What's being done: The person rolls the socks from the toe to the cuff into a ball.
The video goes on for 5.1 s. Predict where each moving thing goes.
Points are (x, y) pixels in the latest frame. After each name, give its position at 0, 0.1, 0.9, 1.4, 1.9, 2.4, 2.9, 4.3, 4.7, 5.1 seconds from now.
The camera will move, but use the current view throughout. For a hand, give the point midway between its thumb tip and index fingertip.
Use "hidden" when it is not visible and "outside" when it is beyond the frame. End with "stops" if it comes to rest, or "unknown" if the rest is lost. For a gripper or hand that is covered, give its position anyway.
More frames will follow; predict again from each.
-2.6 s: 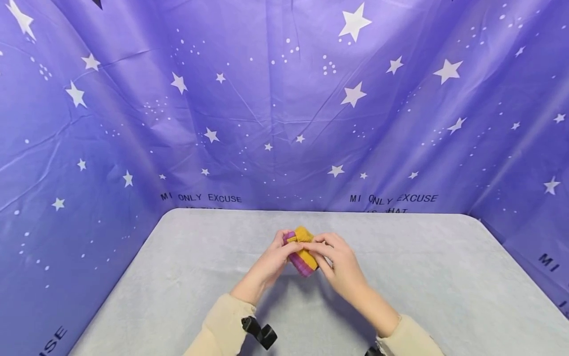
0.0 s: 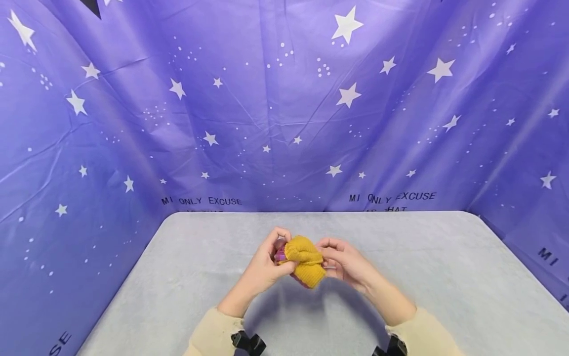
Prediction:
rolled purple striped socks with yellow cuffs: (301, 261) (300, 259) (269, 231) (292, 252) (287, 244) (297, 240) (299, 242) (301, 246) (309, 243) (306, 240)
left hand: (298, 255) (296, 253) (274, 236) (288, 246) (285, 238) (289, 235) (296, 235) (300, 237) (305, 240) (306, 237)
right hand: (319, 253) (320, 253) (333, 253) (310, 246) (317, 248) (313, 248) (318, 244) (315, 257) (320, 251) (320, 248)

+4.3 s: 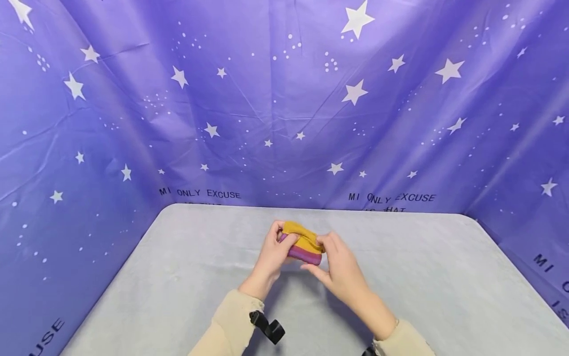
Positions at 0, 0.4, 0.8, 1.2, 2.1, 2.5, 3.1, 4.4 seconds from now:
rolled purple striped socks with yellow cuffs: (300, 243) (308, 240) (306, 237) (304, 236) (303, 227) (296, 225) (302, 226) (301, 227)
right hand: (314, 255) (320, 249) (320, 246) (318, 244) stops

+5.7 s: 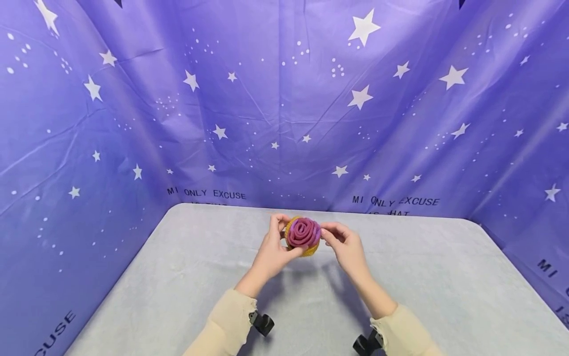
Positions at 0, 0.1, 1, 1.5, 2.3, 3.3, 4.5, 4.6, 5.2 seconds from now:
rolled purple striped socks with yellow cuffs: (303, 235) (303, 236) (307, 247) (304, 242) (309, 238) (309, 231) (309, 248) (311, 249) (314, 249)
left hand: (301, 235) (303, 237) (307, 246) (303, 240) (306, 237) (294, 227) (286, 232) (291, 235) (316, 250)
right hand: (324, 231) (324, 230) (325, 242) (329, 241) (325, 236) (322, 245) (326, 247) stops

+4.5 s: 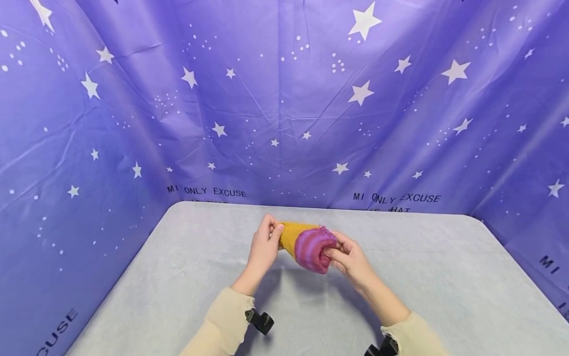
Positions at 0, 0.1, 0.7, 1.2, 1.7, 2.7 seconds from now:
left hand: (286, 230) (292, 233) (316, 248) (314, 238) (318, 240) (319, 239)

